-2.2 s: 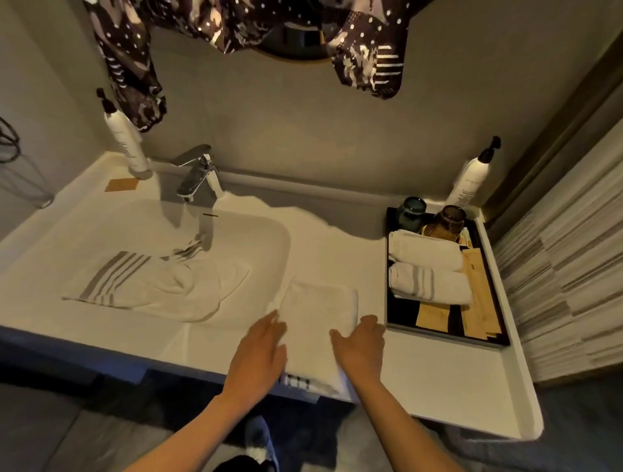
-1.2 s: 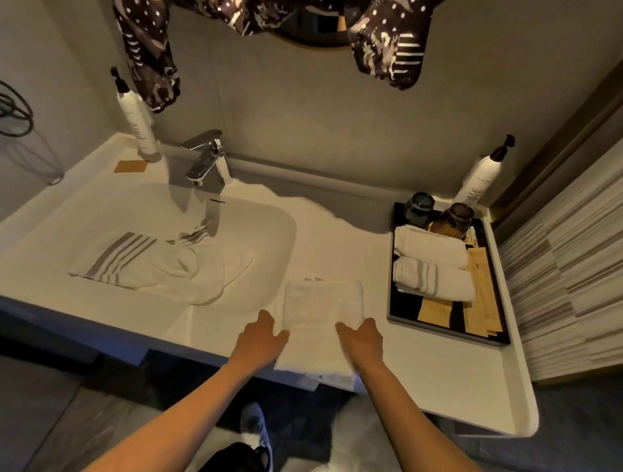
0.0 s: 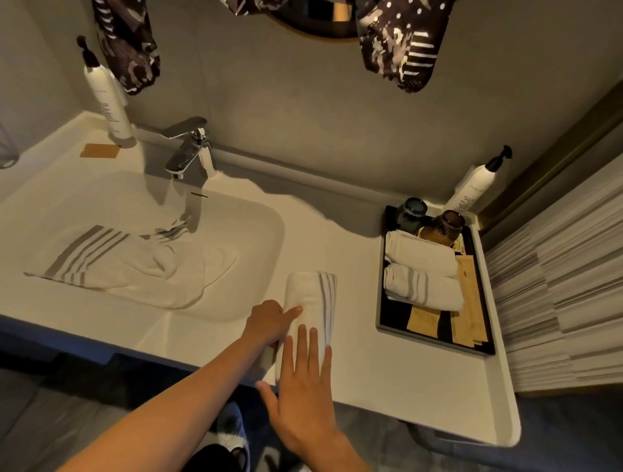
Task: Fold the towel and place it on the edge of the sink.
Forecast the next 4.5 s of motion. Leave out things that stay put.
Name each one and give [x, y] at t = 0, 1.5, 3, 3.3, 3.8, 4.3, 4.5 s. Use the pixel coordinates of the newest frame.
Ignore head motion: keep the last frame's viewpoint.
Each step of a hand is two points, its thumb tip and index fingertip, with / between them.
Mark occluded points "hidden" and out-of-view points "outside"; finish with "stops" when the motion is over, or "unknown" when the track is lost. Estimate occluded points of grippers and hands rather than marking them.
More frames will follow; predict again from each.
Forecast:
white towel with gray stripes: [308, 323] [312, 312] [243, 177] [244, 170] [248, 174] stops
left hand: [301, 305]/[284, 323] [313, 271]/[296, 293] [232, 165]/[221, 181] [228, 164]/[231, 190] [205, 163]/[211, 176] [151, 271]/[133, 275] [160, 296]/[148, 290]
right hand: [261, 376]/[288, 341] [303, 334]/[321, 327] [265, 163]/[279, 173] [278, 153]/[291, 162] [263, 151]/[270, 162] [184, 232]/[193, 237] [191, 272]/[207, 268]

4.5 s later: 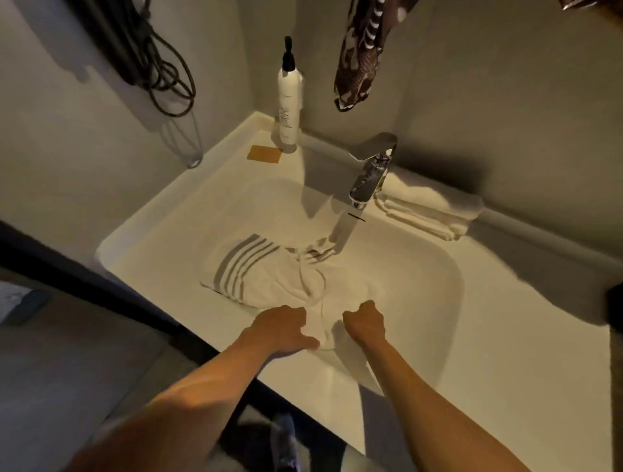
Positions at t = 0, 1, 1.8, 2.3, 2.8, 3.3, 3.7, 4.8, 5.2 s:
white towel with gray stripes: [287, 284] [318, 275] [319, 294] [320, 300] [361, 326] [440, 413] [565, 437] outside outside
left hand: [320, 341]/[302, 323] [295, 262]/[296, 269] [347, 328]/[340, 316] [332, 334]/[349, 342] [458, 297]/[448, 318] outside outside outside outside
right hand: [350, 316]/[362, 310] [399, 277]/[383, 277] [393, 345]/[382, 345] [365, 308]/[366, 318] [444, 343]/[444, 327] [533, 401]/[497, 415] outside outside outside

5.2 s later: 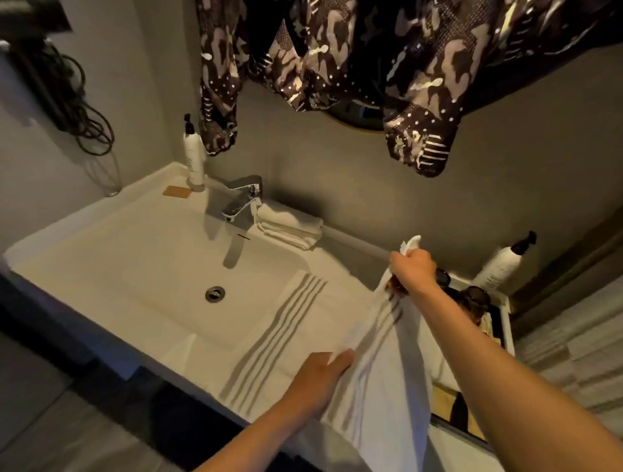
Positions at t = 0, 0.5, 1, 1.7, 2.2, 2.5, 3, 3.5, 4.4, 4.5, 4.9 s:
white towel with gray stripes: [346, 355] [283, 365] [283, 362] [310, 348] [299, 358] [299, 360] [302, 355] [296, 380] [304, 361] [305, 352] [311, 358]
left hand: [355, 347]/[364, 369] [239, 331]/[234, 325] [278, 285]/[276, 294] [291, 266]/[288, 265] [281, 305]/[276, 312] [275, 305]/[269, 294] [273, 436]/[274, 410] [214, 455]/[241, 448] [261, 306]/[252, 311] [263, 295]/[264, 288] [300, 352]/[317, 337]
right hand: [391, 255]/[394, 268] [287, 319]/[301, 307] [305, 328]/[309, 319] [353, 288]/[362, 283] [316, 313]/[327, 304] [325, 339]/[331, 330] [299, 419]/[318, 419] outside [381, 353]/[384, 360] [380, 338]/[387, 331] [338, 361]/[331, 353]

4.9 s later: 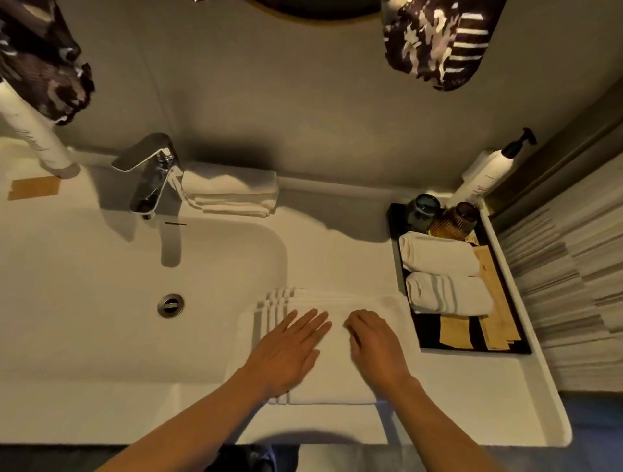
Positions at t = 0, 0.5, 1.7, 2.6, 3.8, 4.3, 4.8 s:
white towel with gray stripes: [329, 348] [328, 361] [369, 402] [357, 388] [336, 380] [329, 369] [337, 367]
left hand: [317, 349]/[326, 322] [295, 367]/[308, 341] [324, 367]/[339, 374] [327, 408]/[335, 380] [335, 341]/[306, 342] [325, 330]/[297, 342] [332, 337]/[295, 348]
right hand: [357, 337]/[347, 332] [367, 385]/[364, 355] [363, 366]/[382, 376] [376, 390]/[383, 352] [327, 405]/[351, 383] [302, 421]/[347, 390] [330, 377]/[355, 367]

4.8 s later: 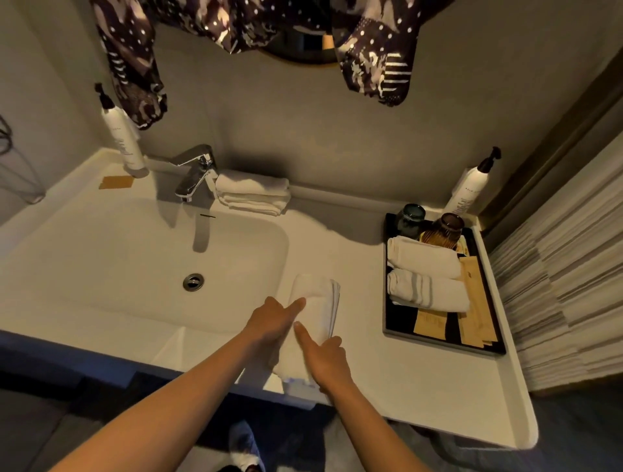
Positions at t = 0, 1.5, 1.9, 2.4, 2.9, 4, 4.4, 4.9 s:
white towel with gray stripes: [310, 327] [330, 346] [308, 333] [309, 336] [311, 324] [320, 265] [332, 209] [330, 204]
left hand: [306, 298]/[280, 313] [313, 341]/[318, 329] [306, 310]/[298, 328] [307, 306]/[291, 316] [302, 302]/[303, 303] [297, 286]/[303, 265] [307, 221]/[313, 207] [314, 215]/[317, 199]
right hand: [295, 320]/[328, 336] [328, 337]/[357, 329] [288, 337]/[306, 320] [281, 403]/[292, 364] [288, 373]/[273, 348] [326, 297]/[332, 272] [341, 239]/[342, 215] [317, 216]/[332, 191]

